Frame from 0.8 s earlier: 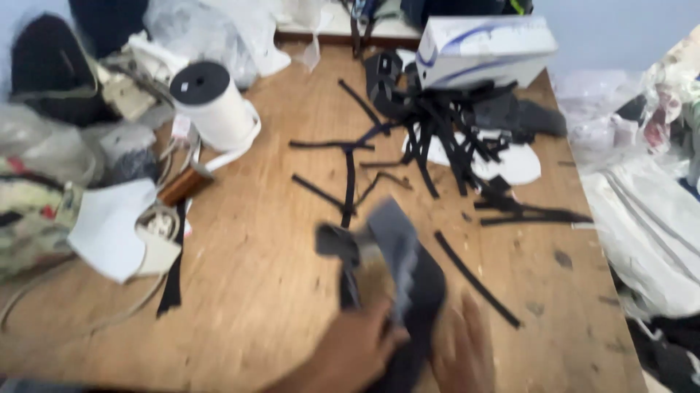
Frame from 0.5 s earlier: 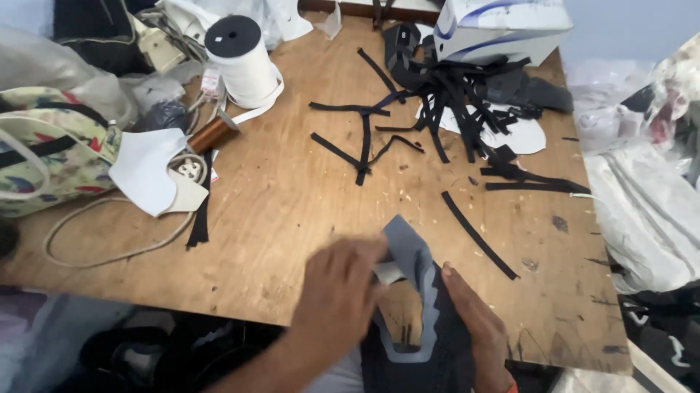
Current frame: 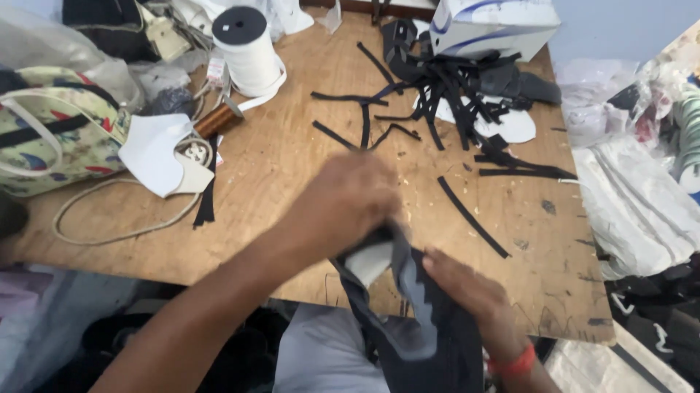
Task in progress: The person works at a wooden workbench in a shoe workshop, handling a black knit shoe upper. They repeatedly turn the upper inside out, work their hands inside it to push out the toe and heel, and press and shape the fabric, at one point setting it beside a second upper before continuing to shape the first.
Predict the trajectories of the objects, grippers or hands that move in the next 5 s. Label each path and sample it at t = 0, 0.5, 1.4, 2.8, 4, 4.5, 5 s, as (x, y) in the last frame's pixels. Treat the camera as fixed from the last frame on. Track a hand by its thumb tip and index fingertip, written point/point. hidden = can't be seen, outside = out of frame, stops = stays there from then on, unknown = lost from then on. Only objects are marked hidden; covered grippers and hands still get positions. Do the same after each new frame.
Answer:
black knit shoe upper with grey trim: (410, 311) (375, 226) (391, 215) (398, 192) (402, 227) (377, 197) (374, 220)
left hand: (394, 204)/(396, 196) (375, 247)/(381, 224) (368, 256)/(372, 240) (393, 249)/(384, 229) (400, 254)/(398, 239) (368, 225)/(372, 212) (372, 270)/(371, 237)
right hand: (446, 284)/(428, 257) (412, 246)/(408, 237) (394, 233)/(399, 225) (391, 224)/(396, 225) (398, 251)/(396, 248) (402, 260)/(383, 235) (397, 256)/(383, 233)

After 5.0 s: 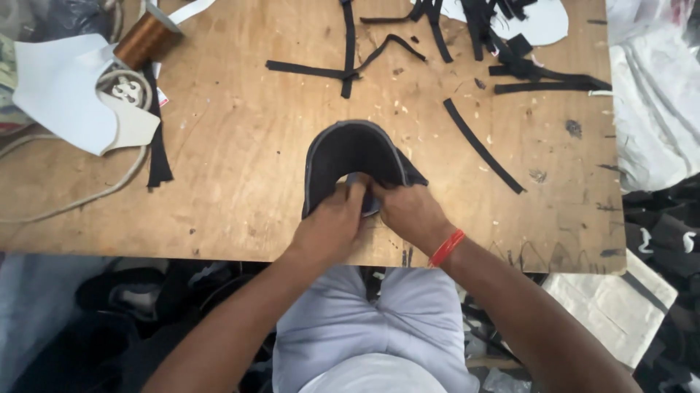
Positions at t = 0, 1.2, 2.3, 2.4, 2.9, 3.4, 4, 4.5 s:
black knit shoe upper with grey trim: (359, 162) (371, 178) (339, 153) (322, 162) (317, 180) (309, 168) (320, 151) (311, 143)
left hand: (360, 223)/(357, 184) (367, 209)/(359, 177) (353, 179)/(353, 171) (332, 181)/(340, 164) (321, 196)/(337, 167) (327, 181)/(335, 162) (341, 164)/(349, 150) (342, 153)/(346, 144)
right hand: (388, 201)/(371, 176) (376, 215)/(366, 171) (357, 202)/(359, 171) (355, 197)/(357, 173) (369, 194)/(355, 174) (358, 191)/(347, 178) (367, 180)/(362, 173) (357, 178)/(353, 168)

